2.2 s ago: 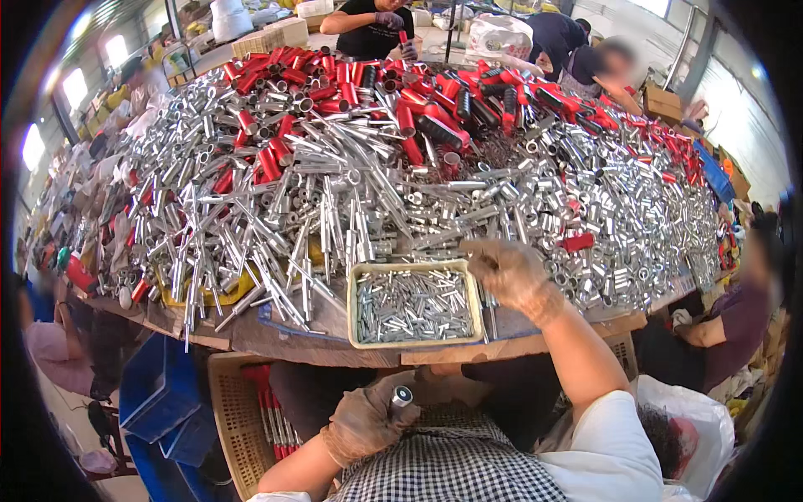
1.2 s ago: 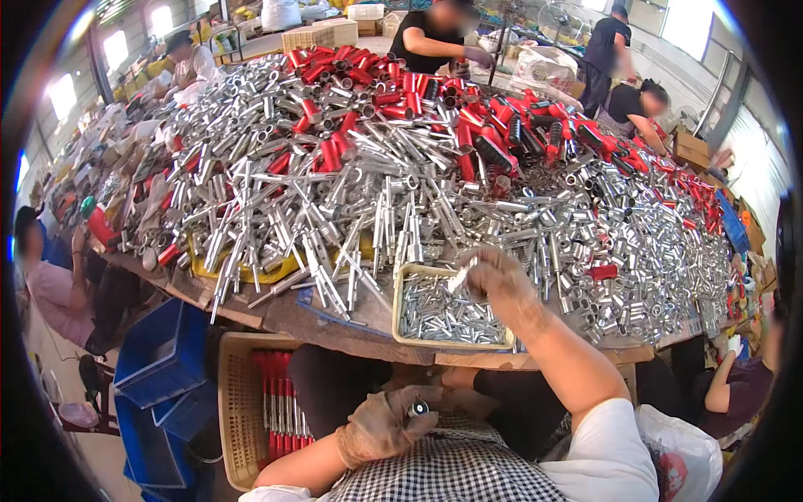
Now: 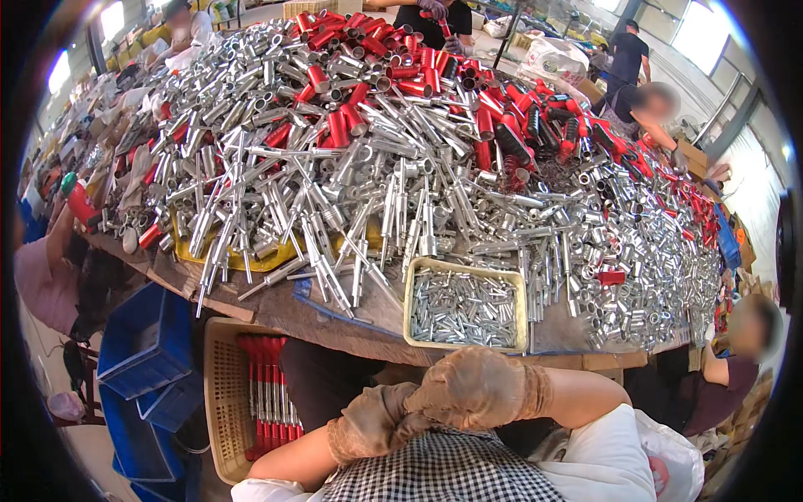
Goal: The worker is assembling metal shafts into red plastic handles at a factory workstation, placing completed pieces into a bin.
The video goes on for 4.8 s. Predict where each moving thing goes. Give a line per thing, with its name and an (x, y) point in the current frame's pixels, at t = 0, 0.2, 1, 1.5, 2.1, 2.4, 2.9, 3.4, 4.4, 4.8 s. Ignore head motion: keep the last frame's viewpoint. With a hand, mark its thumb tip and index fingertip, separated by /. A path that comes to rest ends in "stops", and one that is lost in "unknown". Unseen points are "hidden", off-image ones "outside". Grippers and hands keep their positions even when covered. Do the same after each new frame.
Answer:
red-handled metal tool body: (407, 403) (403, 400) (419, 400) (409, 407) (405, 425) (408, 434) (408, 441) stops
slim silver metal shaft: (432, 379) (423, 395) (435, 393) (432, 399) (461, 410) (468, 424) hidden hidden hidden hidden
silver and black metal sleeve: hidden hidden hidden (442, 228) (492, 392) (493, 424) (473, 433) (454, 440) (470, 435) (472, 446)
left hand: (435, 424)/(434, 400) (433, 414)/(427, 394) (443, 411)/(435, 396) (443, 415)/(431, 398) (468, 427)/(461, 405) (471, 439)/(468, 414) (469, 442)/(472, 420) (460, 446)/(464, 424) (460, 449)/(458, 428) (468, 455)/(470, 430)
right hand: (437, 416)/(425, 403) (434, 350)/(424, 320) (446, 234)/(454, 216) (453, 231)/(456, 230) (487, 391)/(479, 376) (489, 428)/(476, 410) (476, 440)/(464, 415) (488, 437)/(456, 437) (474, 455)/(468, 408) (479, 466)/(462, 426)

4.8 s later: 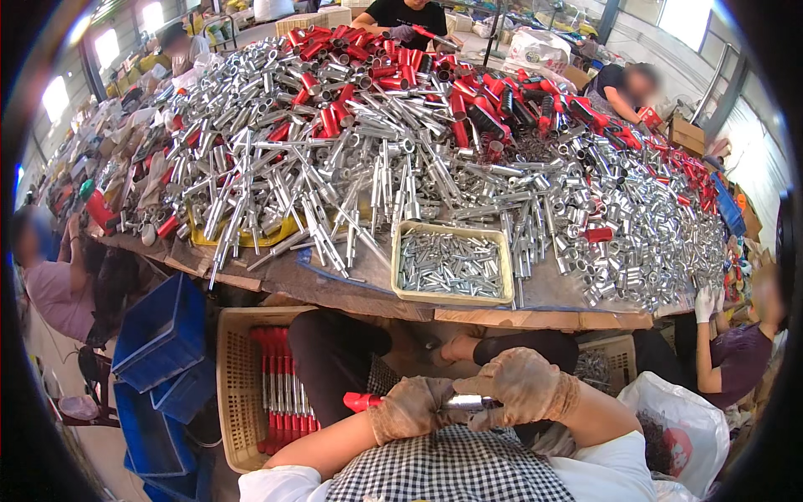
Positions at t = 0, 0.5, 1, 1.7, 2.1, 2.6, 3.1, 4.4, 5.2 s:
red-handled metal tool body: (404, 403) (402, 402) (402, 403) (405, 407) (402, 401) (408, 396) (423, 398) (490, 377) (480, 378)
silver and black metal sleeve: (469, 404) (471, 398) (468, 401) (475, 407) (470, 397) (473, 392) (469, 411) (423, 357) hidden
left hand: (467, 416)/(468, 391) (465, 415)/(465, 393) (467, 415)/(468, 392) (466, 423)/(468, 399) (455, 415)/(458, 393) (466, 408)/(463, 388) (477, 416)/(476, 402) (425, 350)/(446, 353) (460, 381)/(464, 371)
right hand: (476, 423)/(455, 380) (470, 415)/(469, 369) (472, 422)/(463, 378) (475, 426)/(463, 371) (473, 422)/(476, 384) (472, 406)/(475, 375) (491, 421)/(483, 383) (516, 388)/(497, 381) (473, 366)/(473, 371)

